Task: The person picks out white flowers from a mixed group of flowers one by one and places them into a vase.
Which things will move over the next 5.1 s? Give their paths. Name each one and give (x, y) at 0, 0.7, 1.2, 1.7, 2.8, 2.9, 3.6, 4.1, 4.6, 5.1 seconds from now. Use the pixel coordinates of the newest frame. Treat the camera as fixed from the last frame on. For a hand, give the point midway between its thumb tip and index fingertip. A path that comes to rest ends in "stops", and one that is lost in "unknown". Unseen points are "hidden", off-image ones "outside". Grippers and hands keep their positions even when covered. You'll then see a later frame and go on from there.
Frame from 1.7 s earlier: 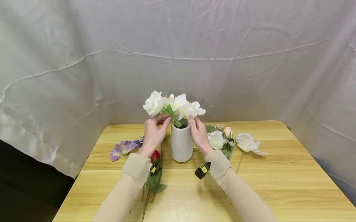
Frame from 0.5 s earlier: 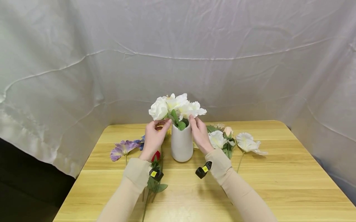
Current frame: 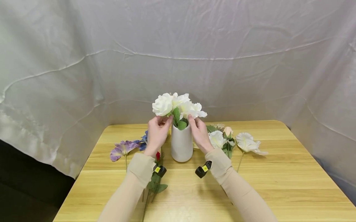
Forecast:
open white rose: (163, 105) (165, 111) (151, 114) stops
white iris: (194, 110) (194, 112) (184, 111) stops
left hand: (173, 118) (174, 120) (170, 129) (163, 137) (154, 145) (158, 144) (196, 150) (207, 161) stops
right hand: (190, 116) (189, 119) (187, 122) (184, 130) (190, 133) (199, 134) (227, 153) (226, 165) (225, 167) (227, 162)

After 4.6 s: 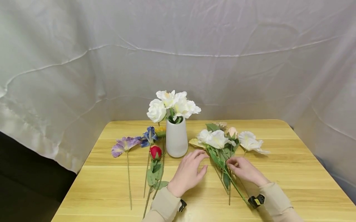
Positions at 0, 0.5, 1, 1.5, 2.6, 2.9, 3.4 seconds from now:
white iris: (217, 139) (217, 139) (220, 137) (220, 132) (217, 89) (217, 76) (240, 66)
left hand: (209, 160) (209, 161) (206, 159) (202, 152) (177, 135) (174, 132) (175, 132)
right hand: (227, 165) (229, 160) (227, 159) (224, 157) (214, 118) (208, 108) (211, 96)

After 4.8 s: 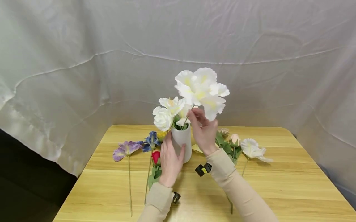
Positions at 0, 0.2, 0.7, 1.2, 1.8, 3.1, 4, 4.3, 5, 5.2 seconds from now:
white iris: (202, 91) (199, 97) (188, 109) (188, 115) (184, 121) (187, 121) stops
right hand: (191, 113) (188, 114) (185, 120) (185, 124) (185, 125) (187, 127) (197, 142) (210, 150) (241, 162) (244, 167)

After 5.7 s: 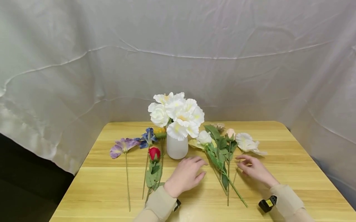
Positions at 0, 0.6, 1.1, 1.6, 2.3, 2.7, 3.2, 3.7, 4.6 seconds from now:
white iris: (184, 119) (184, 119) (184, 119) (184, 119) (184, 119) (184, 119) (184, 119) (172, 115) (167, 112)
white iris: (248, 143) (248, 143) (256, 143) (257, 141) (257, 140) (256, 137) (256, 130) (248, 125) (234, 103)
left hand: (207, 168) (209, 168) (210, 168) (211, 168) (212, 165) (215, 155) (212, 139) (195, 127) (177, 126)
right hand: (237, 162) (237, 162) (242, 159) (247, 154) (250, 149) (249, 149) (247, 144) (239, 140) (216, 119)

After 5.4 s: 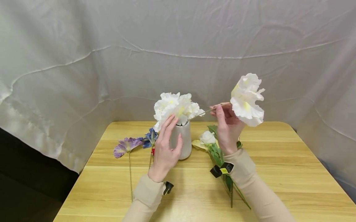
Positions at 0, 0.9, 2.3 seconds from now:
white iris: (247, 101) (237, 99) (238, 101)

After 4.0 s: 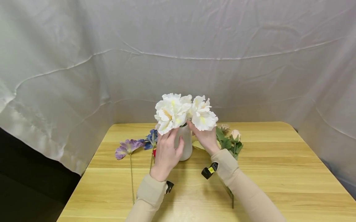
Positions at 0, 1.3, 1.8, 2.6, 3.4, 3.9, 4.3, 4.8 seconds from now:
left hand: (182, 131) (183, 134) (185, 141) (206, 167) (217, 185) stops
right hand: (190, 119) (192, 127) (195, 134) (228, 147) (228, 176) (226, 177) (227, 179) (232, 178)

